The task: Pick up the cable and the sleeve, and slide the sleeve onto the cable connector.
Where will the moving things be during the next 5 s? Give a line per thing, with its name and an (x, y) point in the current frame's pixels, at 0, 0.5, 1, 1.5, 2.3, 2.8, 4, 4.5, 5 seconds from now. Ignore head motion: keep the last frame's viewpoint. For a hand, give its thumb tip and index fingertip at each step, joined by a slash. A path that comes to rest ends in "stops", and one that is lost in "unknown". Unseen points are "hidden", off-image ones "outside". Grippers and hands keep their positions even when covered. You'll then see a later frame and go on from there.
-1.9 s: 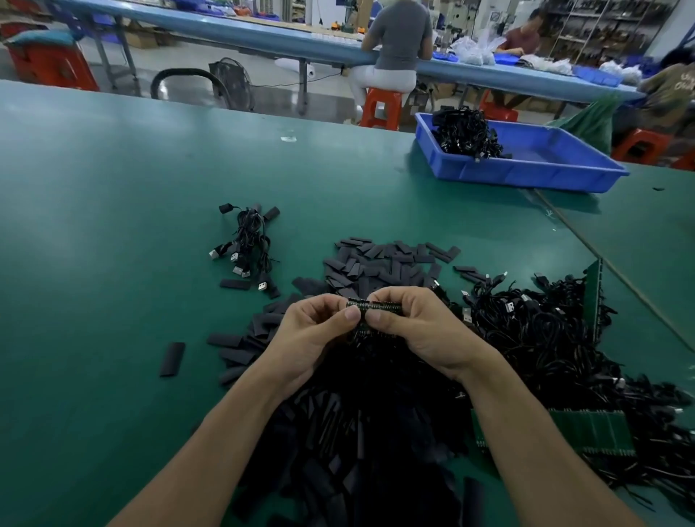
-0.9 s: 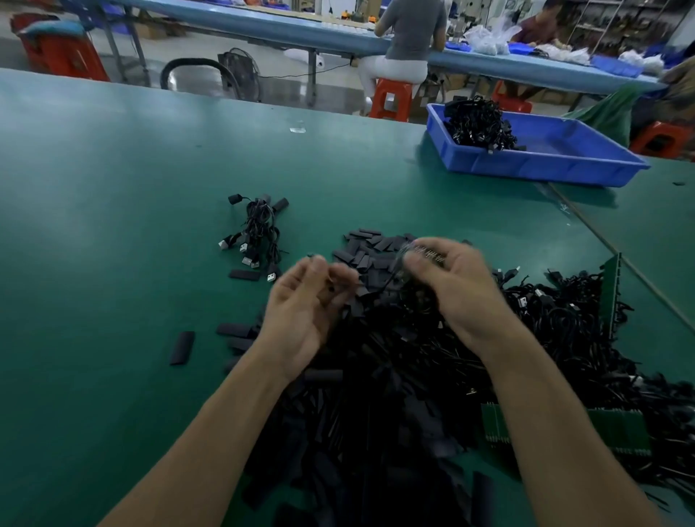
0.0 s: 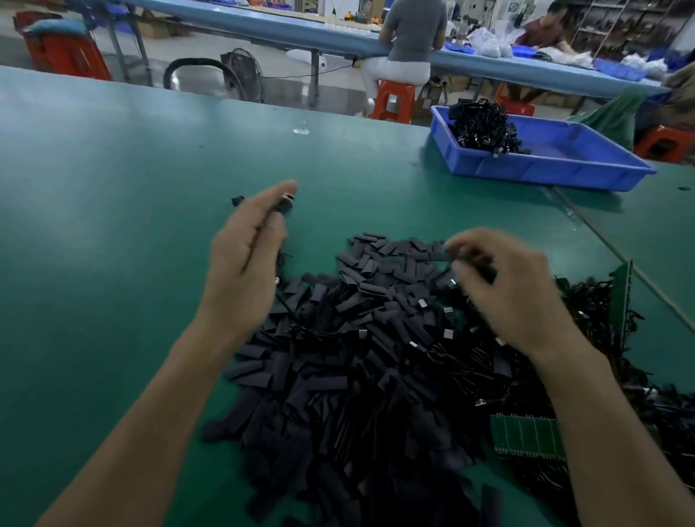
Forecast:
short green circuit board strip with cables attached: (474, 264) (443, 300) (414, 335) (386, 369) stops
black USB cable with small circuit board: (280, 234) (343, 303) (348, 323) (344, 315) (345, 320) (345, 321) (346, 320) (345, 325) (344, 333)
flat black sleeve: hidden hidden (375, 341) (376, 319) (376, 325) (374, 324) (371, 323) (371, 326) (366, 329)
left hand: (271, 216)/(290, 184) (336, 305)/(342, 297) (343, 310)/(344, 309) (329, 314)/(340, 300) (332, 314)/(343, 310) (334, 317)/(345, 311) (342, 312)/(342, 333) (344, 320)/(345, 338) (347, 326)/(349, 348)
right hand: (454, 264)/(445, 252) (368, 338)/(375, 335) (361, 340)/(363, 338) (369, 323)/(368, 307) (367, 326)/(371, 315) (361, 328)/(369, 309) (364, 321)/(365, 308) (361, 325)/(363, 312) (359, 334)/(356, 317)

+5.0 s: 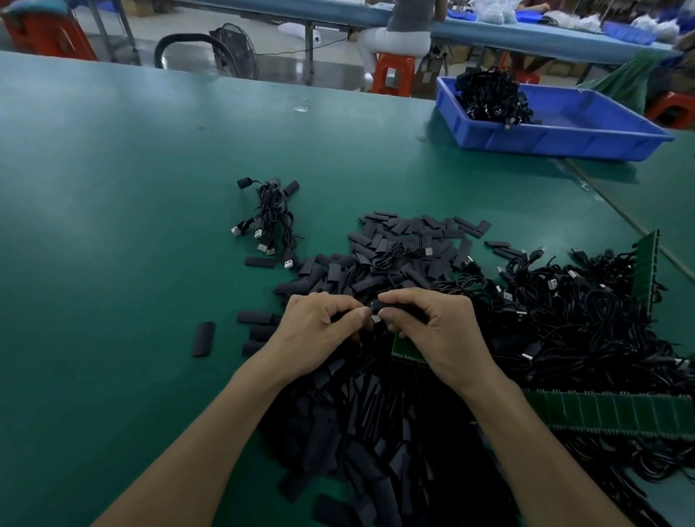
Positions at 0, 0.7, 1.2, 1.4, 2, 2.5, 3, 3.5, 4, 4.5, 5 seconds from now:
short green circuit board strip with cables attached: (407, 349) (407, 349) (407, 349) (407, 349) (407, 349) (401, 340) (430, 276) (421, 276) (429, 276) (433, 273) (450, 269)
black USB cable with small circuit board: (369, 312) (365, 306) (369, 308) (370, 307) (348, 255) (277, 199) (288, 214) stops
flat black sleeve: (394, 308) (381, 291) (374, 283) (376, 282) (414, 229) (289, 142) (280, 168) stops
black USB cable with small circuit board: hidden hidden hidden hidden hidden hidden hidden (409, 278) (418, 286) (422, 279) (431, 278)
left hand: (368, 306)/(371, 327) (363, 296)/(372, 321) (372, 303)/(372, 329) (366, 301)/(372, 322) (338, 255)/(341, 272) (279, 172)/(262, 176) (426, 276)/(419, 273) (426, 286)/(416, 290) (404, 301)/(391, 293) (431, 276)/(425, 276) (434, 252)/(439, 263)
right hand: (381, 314)/(377, 296) (386, 296)/(394, 274) (363, 287)/(365, 263) (371, 288)/(377, 264) (417, 240)/(429, 226) (384, 349)/(377, 312) (423, 271)/(418, 274) (425, 264)/(414, 282) (442, 253)/(433, 265) (429, 266)/(417, 273) (446, 246)/(429, 260)

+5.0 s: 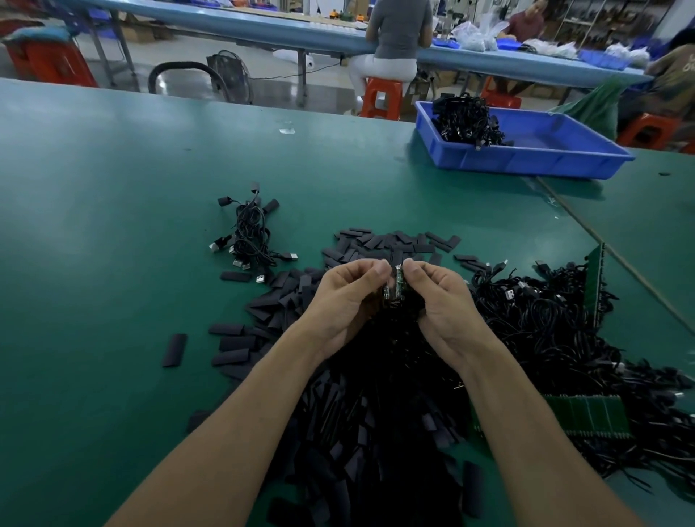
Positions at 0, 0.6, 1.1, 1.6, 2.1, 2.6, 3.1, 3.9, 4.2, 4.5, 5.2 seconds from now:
short green circuit board strip with cables attached: (399, 281) (388, 325) (378, 367) stops
black USB cable with small circuit board: (387, 290) (311, 240) (346, 294) (340, 300) (339, 292) (342, 294) (343, 289) (343, 282) (345, 284) (346, 285) (351, 299)
flat black sleeve: hidden hidden hidden (362, 289) (362, 315) (371, 307) (374, 292) (373, 285) (375, 286) (374, 287) (377, 301)
left hand: (388, 266)/(392, 276) (311, 232)/(329, 210) (342, 290)/(339, 286) (335, 299)/(336, 292) (330, 294)/(340, 274) (330, 294)/(335, 286) (333, 287)/(338, 280) (333, 278)/(338, 274) (337, 282)/(341, 277) (338, 283)/(342, 277) (342, 295)/(351, 288)
right hand: (401, 260)/(384, 273) (363, 324)/(372, 331) (350, 323)/(342, 303) (372, 280)/(377, 282) (359, 326)/(348, 309) (363, 313)/(356, 291) (364, 295)/(365, 282) (370, 285)/(371, 279) (368, 286)/(370, 278) (364, 290)/(369, 276) (361, 306)/(360, 284)

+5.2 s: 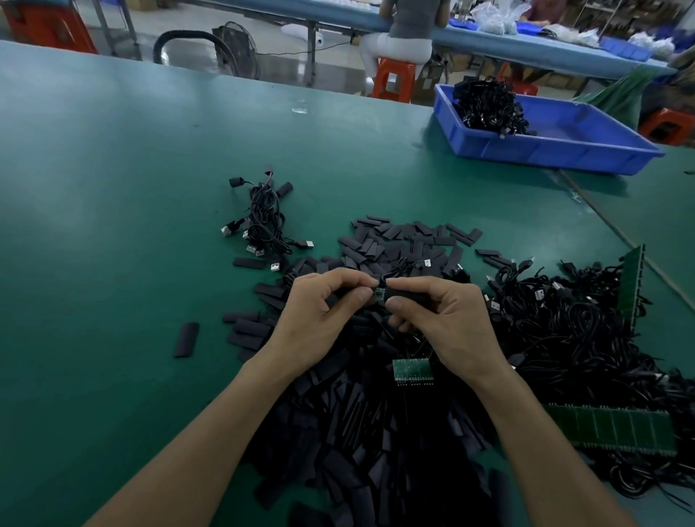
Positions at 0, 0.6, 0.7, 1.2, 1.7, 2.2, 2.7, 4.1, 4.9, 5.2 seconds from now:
short green circuit board strip with cables attached: (413, 371) (413, 371) (413, 371) (413, 371) (413, 371) (413, 371) (413, 371) (413, 371) (406, 332) (419, 280)
black USB cable with small circuit board: (376, 294) (372, 291) (374, 289) (373, 293) (375, 299) (373, 298) (371, 300) (366, 289) (273, 228) (269, 212)
flat black sleeve: (405, 298) (404, 295) (404, 294) (399, 300) (400, 302) (400, 300) (397, 305) (403, 275) (258, 175) (273, 177)
left hand: (366, 289)/(377, 282) (361, 286)/(367, 284) (361, 286)/(366, 285) (368, 291)/(370, 296) (371, 294)/(372, 309) (370, 292)/(364, 309) (369, 294)/(366, 311) (363, 292)/(360, 281) (284, 206)/(272, 178) (412, 251)/(410, 260)
right hand: (387, 302)/(388, 278) (392, 302)/(390, 278) (391, 299)/(390, 276) (387, 301)/(383, 281) (387, 304)/(383, 283) (382, 308)/(384, 279) (381, 304)/(384, 285) (411, 279)/(418, 271) (399, 335)/(396, 330) (418, 279)/(426, 285)

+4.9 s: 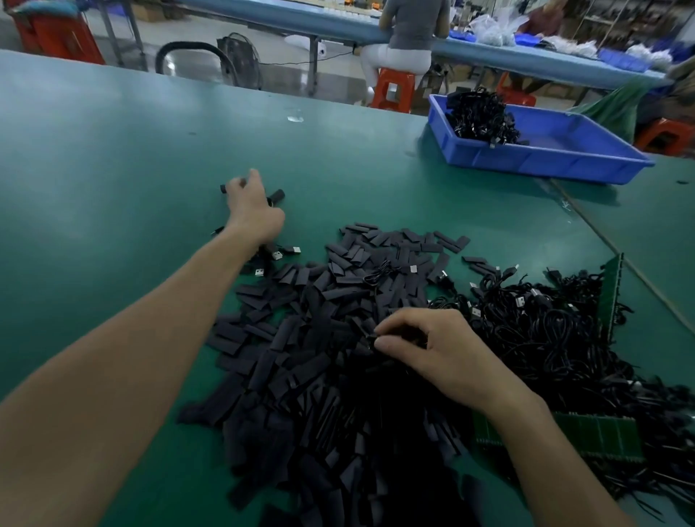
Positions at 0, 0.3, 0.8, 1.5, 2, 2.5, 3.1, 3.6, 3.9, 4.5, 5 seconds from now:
short green circuit board strip with cables attached: (382, 338) (394, 287) (404, 291) (468, 264) hidden hidden (379, 357) stops
black USB cable with small circuit board: (260, 235) (252, 219) stops
black USB cable with small circuit board: hidden hidden (393, 292) (275, 258) (328, 273) (336, 276) (335, 277) (342, 284) (347, 290) (350, 290) (354, 289)
flat black sleeve: hidden hidden hidden hidden hidden hidden (368, 312) (374, 313) (381, 308) (385, 293) (389, 289)
left hand: (271, 213)/(260, 186) (390, 258)/(388, 267) (401, 291)/(397, 297) (256, 181)/(259, 189) (326, 275)/(328, 273) (332, 280)/(338, 272) (325, 276)/(334, 267) (333, 280)/(340, 277) (336, 286)/(345, 285) (340, 287)/(347, 287) (343, 284)/(350, 286)
right hand: (377, 341)/(374, 336) (394, 286)/(402, 291) (404, 278)/(393, 284) (475, 248)/(482, 260) (344, 356)/(345, 328) (348, 320)/(344, 317) (357, 322)/(349, 302) (364, 319)/(358, 307) (372, 312)/(369, 295) (376, 297)/(375, 284) (381, 289)/(379, 282)

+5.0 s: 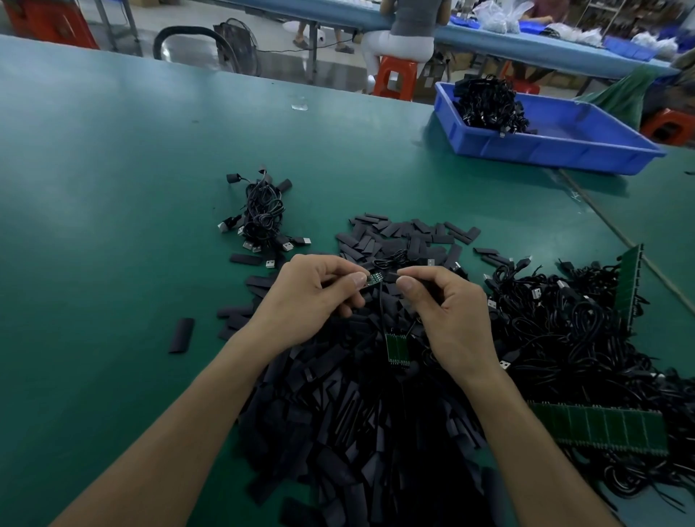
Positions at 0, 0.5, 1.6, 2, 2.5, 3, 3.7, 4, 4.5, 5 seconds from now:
black USB cable with small circuit board: (370, 280) (370, 283) (372, 285) (374, 286) (373, 288) (374, 289) (374, 291) (372, 285) (373, 289) (328, 239)
flat black sleeve: (407, 280) (403, 284) (403, 291) (405, 291) (405, 295) (401, 294) (400, 292) (392, 274) (391, 278) (366, 200)
left hand: (360, 275)/(367, 278) (360, 277)/(370, 279) (365, 276)/(360, 303) (365, 281)/(365, 305) (366, 280)/(367, 304) (368, 282)/(368, 306) (370, 285)/(369, 310) (370, 287)/(371, 301) (375, 292)/(376, 309) (335, 241)/(332, 264)
right hand: (399, 281)/(397, 273) (391, 292)/(390, 270) (390, 293)/(386, 276) (389, 295)/(386, 272) (389, 292)/(383, 278) (381, 297)/(381, 271) (377, 296)/(382, 268) (398, 278)/(409, 261) (385, 282)/(399, 271) (400, 284)/(408, 260)

